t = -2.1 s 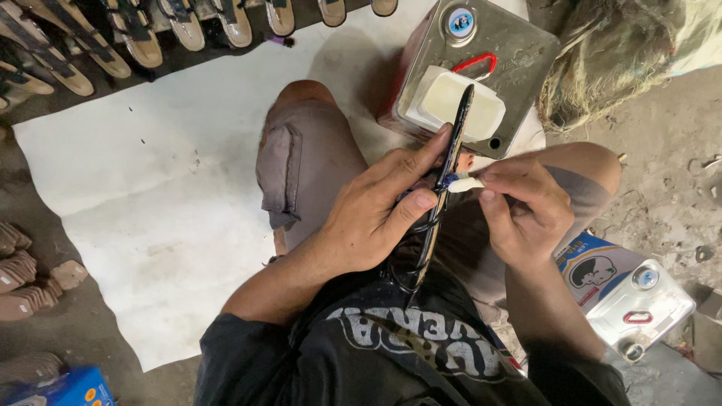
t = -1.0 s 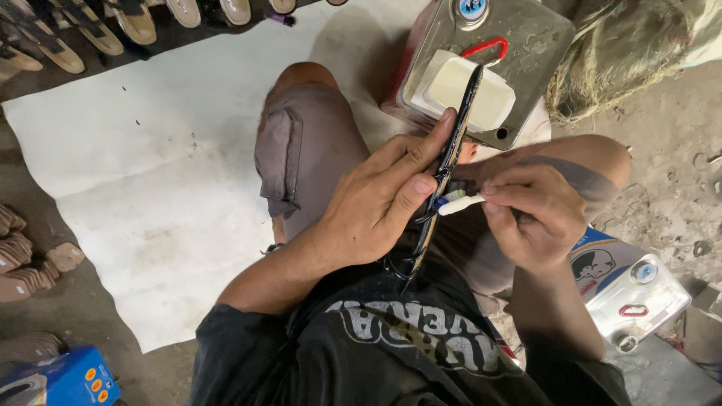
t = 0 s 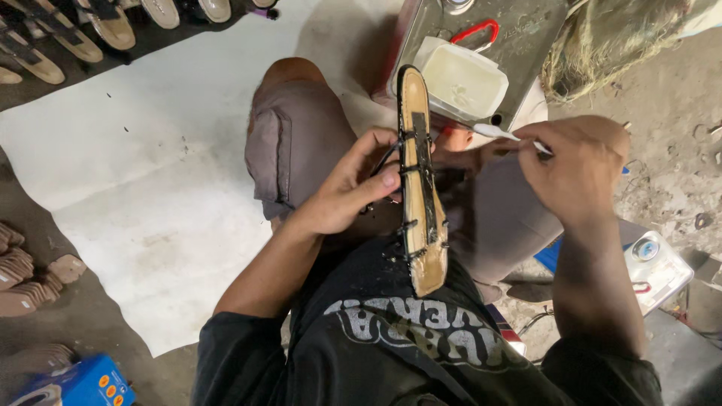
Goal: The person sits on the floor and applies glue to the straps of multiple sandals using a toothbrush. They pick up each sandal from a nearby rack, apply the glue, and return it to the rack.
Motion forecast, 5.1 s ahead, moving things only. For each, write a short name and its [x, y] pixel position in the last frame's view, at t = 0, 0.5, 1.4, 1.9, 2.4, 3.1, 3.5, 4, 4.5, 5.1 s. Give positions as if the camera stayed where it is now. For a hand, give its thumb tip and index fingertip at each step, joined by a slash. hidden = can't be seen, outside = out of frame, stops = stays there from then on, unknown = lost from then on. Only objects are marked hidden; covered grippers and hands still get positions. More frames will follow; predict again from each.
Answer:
white and blue toothbrush: [525, 141] [477, 188] [482, 205] [491, 216] [492, 219] [539, 136] [474, 226] [477, 227] [616, 207] [480, 166]
black strappy sandal with tan underside: [421, 180] [438, 189] [439, 189] [437, 177] [435, 166] [423, 184] [423, 173] [422, 165] [423, 155] [447, 145]
left hand: [395, 176]/[406, 150] [424, 213]/[422, 208] [426, 203]/[423, 201] [424, 194]/[426, 193] [419, 181]/[426, 179] [406, 216]/[420, 148] [411, 216]/[420, 154] [414, 209]/[408, 161] [398, 172]/[397, 111] [384, 203]/[352, 139]
right hand: [529, 142]/[521, 133] [483, 193]/[487, 183] [484, 204]/[489, 200] [501, 219]/[504, 215] [502, 219]/[504, 214] [526, 136]/[526, 135] [480, 228]/[479, 217] [482, 227]/[483, 219] [599, 221]/[558, 205] [537, 131]/[500, 99]

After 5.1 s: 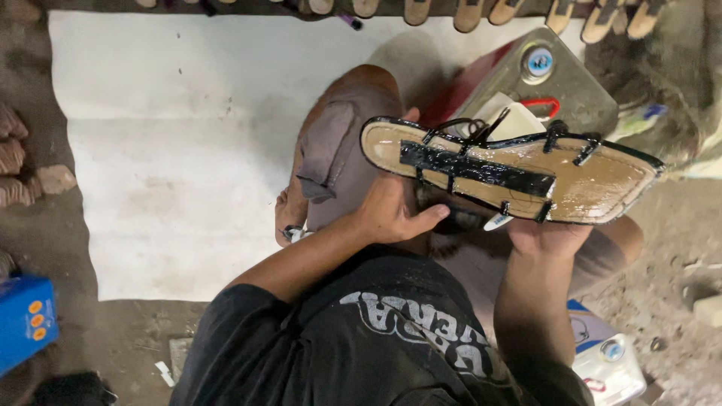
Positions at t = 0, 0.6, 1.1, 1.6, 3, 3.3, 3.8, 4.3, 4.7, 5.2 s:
white and blue toothbrush: [530, 203] [425, 160] [330, 121] hidden [411, 200] [467, 231] [471, 258] [527, 205] [534, 254] [471, 279]
black strappy sandal with tan underside: [513, 175] [330, 141] outside hidden hidden hidden hidden hidden hidden hidden
black strappy sandal with tan underside: hidden hidden hidden hidden [345, 98] [440, 172] [419, 222] [416, 223] [424, 222] [446, 223]
left hand: [444, 209]/[435, 145] [279, 180]/[219, 138] [8, 75]/outside outside [320, 202]/[324, 207] [386, 248]/[401, 247] [408, 202]/[409, 160] [406, 235]/[394, 176] [422, 257]/[405, 207] [431, 279]/[433, 274]
right hand: [594, 185]/[565, 150] [394, 105]/[368, 74] [312, 105]/[332, 82] [415, 151]/[435, 150] [376, 216]/[392, 211] [421, 261]/[442, 233] [429, 270]/[454, 260] [523, 209]/[525, 196] [533, 250]/[532, 244] [471, 282]/[476, 274]

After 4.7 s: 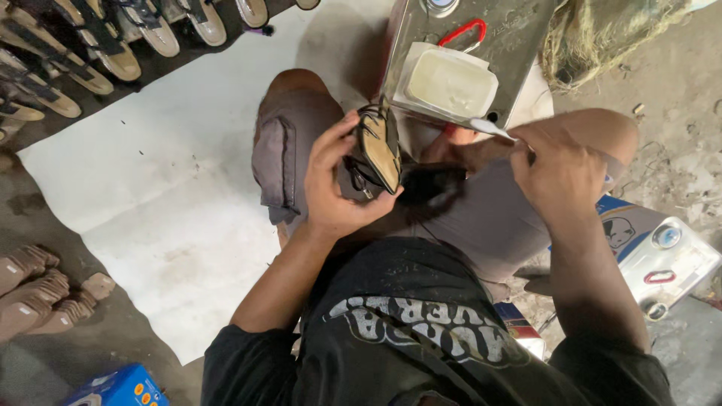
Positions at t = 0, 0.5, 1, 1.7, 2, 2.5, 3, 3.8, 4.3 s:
white and blue toothbrush: [519, 142] [454, 190] [459, 199] [459, 196] [462, 211] [463, 203] [469, 187] [475, 193] [447, 201]
black strappy sandal with tan underside: [380, 149] [403, 141] [402, 143] [422, 188] [416, 196] [421, 202] [421, 213] [413, 211] [389, 217]
left hand: [397, 187]/[351, 140] [415, 205]/[404, 196] [416, 210]/[403, 202] [425, 237]/[409, 195] [425, 249]/[394, 173] [418, 246]/[398, 153] [406, 225]/[403, 143] [394, 195]/[393, 122] [335, 151]/[389, 130]
right hand: [516, 139]/[513, 133] [455, 193]/[456, 182] [461, 195]/[465, 189] [461, 199]/[463, 192] [462, 206]/[464, 200] [464, 202]/[467, 195] [468, 185]/[473, 180] [482, 191]/[482, 187] [453, 196]/[452, 188]

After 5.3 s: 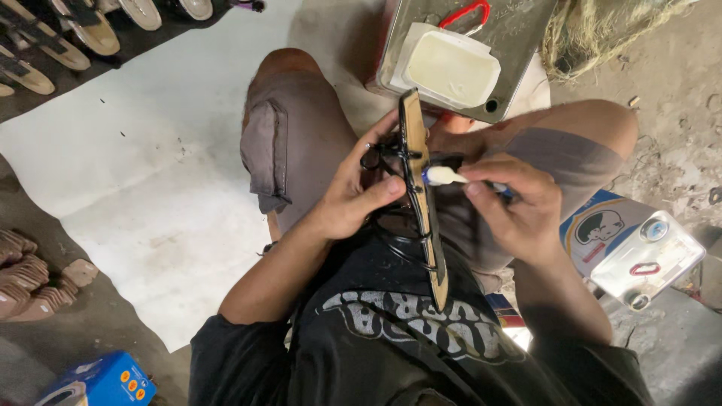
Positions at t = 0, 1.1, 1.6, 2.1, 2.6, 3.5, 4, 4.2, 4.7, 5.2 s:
white and blue toothbrush: [472, 180] [481, 190] [480, 215] [479, 228] [493, 229] [492, 132] [524, 132] [502, 171] [467, 195] [469, 191]
black strappy sandal with tan underside: [421, 197] [431, 194] [428, 190] [428, 191] [392, 151] [407, 103] [407, 125] [428, 131] stops
left hand: [404, 185]/[401, 112] [418, 186]/[405, 109] [403, 169]/[394, 101] [395, 175]/[399, 106] [336, 112]/[380, 73] [357, 109]/[409, 92] [369, 130]/[392, 95] [396, 143]/[417, 103] [399, 150]/[419, 101] [404, 150]/[422, 104]
right hand: [471, 184]/[471, 172] [487, 189]/[487, 183] [481, 214]/[484, 210] [476, 229]/[477, 220] [476, 246]/[472, 215] [495, 137]/[501, 123] [523, 125]/[516, 119] [496, 172]/[495, 162] [468, 190]/[473, 184] [468, 190]/[474, 186]

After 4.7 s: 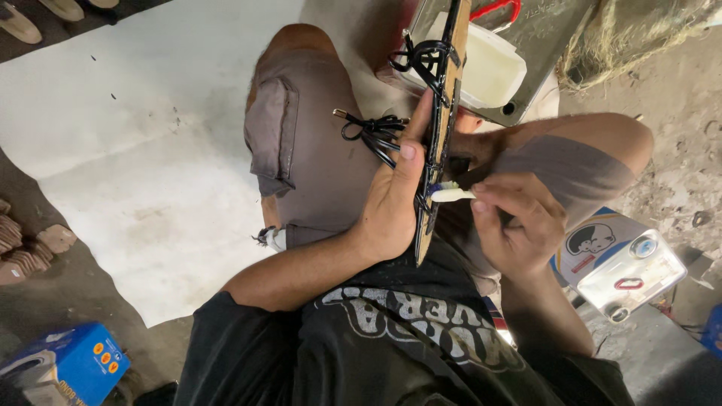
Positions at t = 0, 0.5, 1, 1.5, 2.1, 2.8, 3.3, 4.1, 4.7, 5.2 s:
white and blue toothbrush: [476, 195] [478, 191] [467, 208] [476, 211] [477, 203] [477, 239] [557, 180] [538, 135] [469, 182] [466, 207]
black strappy sandal with tan underside: [440, 126] [444, 127] [432, 121] [428, 118] [434, 123] [416, 108] [449, 117] [395, 108] [425, 123] [417, 115]
left hand: [411, 146]/[432, 95] [417, 147]/[436, 98] [401, 139]/[417, 88] [403, 133]/[413, 86] [403, 142]/[423, 86] [376, 107]/[402, 70] [440, 169]/[447, 122] [397, 143]/[382, 113] [420, 162]/[417, 180] [416, 149]/[414, 143]
right hand: [478, 190]/[484, 185] [477, 190]/[483, 186] [468, 204]/[475, 201] [478, 208]/[482, 202] [474, 203]/[481, 199] [438, 238]/[467, 215] [505, 157]/[528, 157] [535, 126]/[529, 117] [470, 187]/[472, 177] [465, 210]/[469, 201]

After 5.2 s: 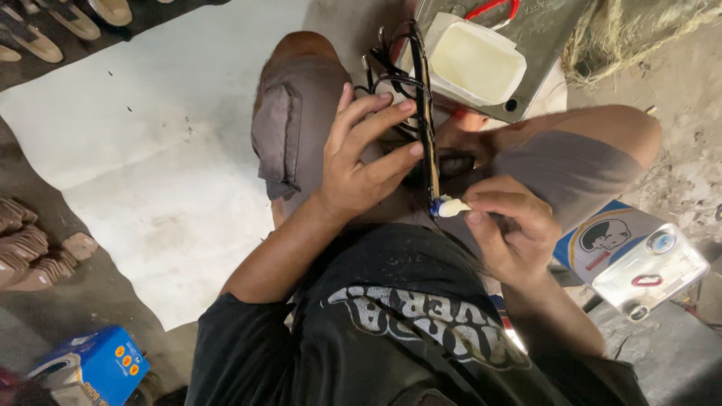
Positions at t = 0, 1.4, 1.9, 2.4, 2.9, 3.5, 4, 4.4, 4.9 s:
white and blue toothbrush: [472, 209] [497, 152] [494, 157] [499, 161] [483, 179] [535, 88] [524, 149] [486, 179] [494, 186]
black strappy sandal with tan underside: [422, 118] [439, 179] [434, 181] [433, 184] [434, 170] [386, 156] [422, 164] [436, 173] [436, 176]
left hand: [421, 152]/[418, 145] [431, 188]/[440, 109] [426, 177]/[435, 98] [427, 177]/[435, 98] [428, 171]/[434, 89] [374, 111]/[413, 127] [405, 169]/[410, 168] [427, 187]/[421, 184] [428, 189]/[424, 187]
right hand: [471, 212]/[475, 203] [495, 152]/[502, 143] [491, 158]/[499, 152] [501, 159]/[506, 154] [485, 175]/[494, 172] [525, 80]/[522, 70] [515, 150]/[512, 134] [488, 181]/[493, 171] [497, 186]/[498, 179]

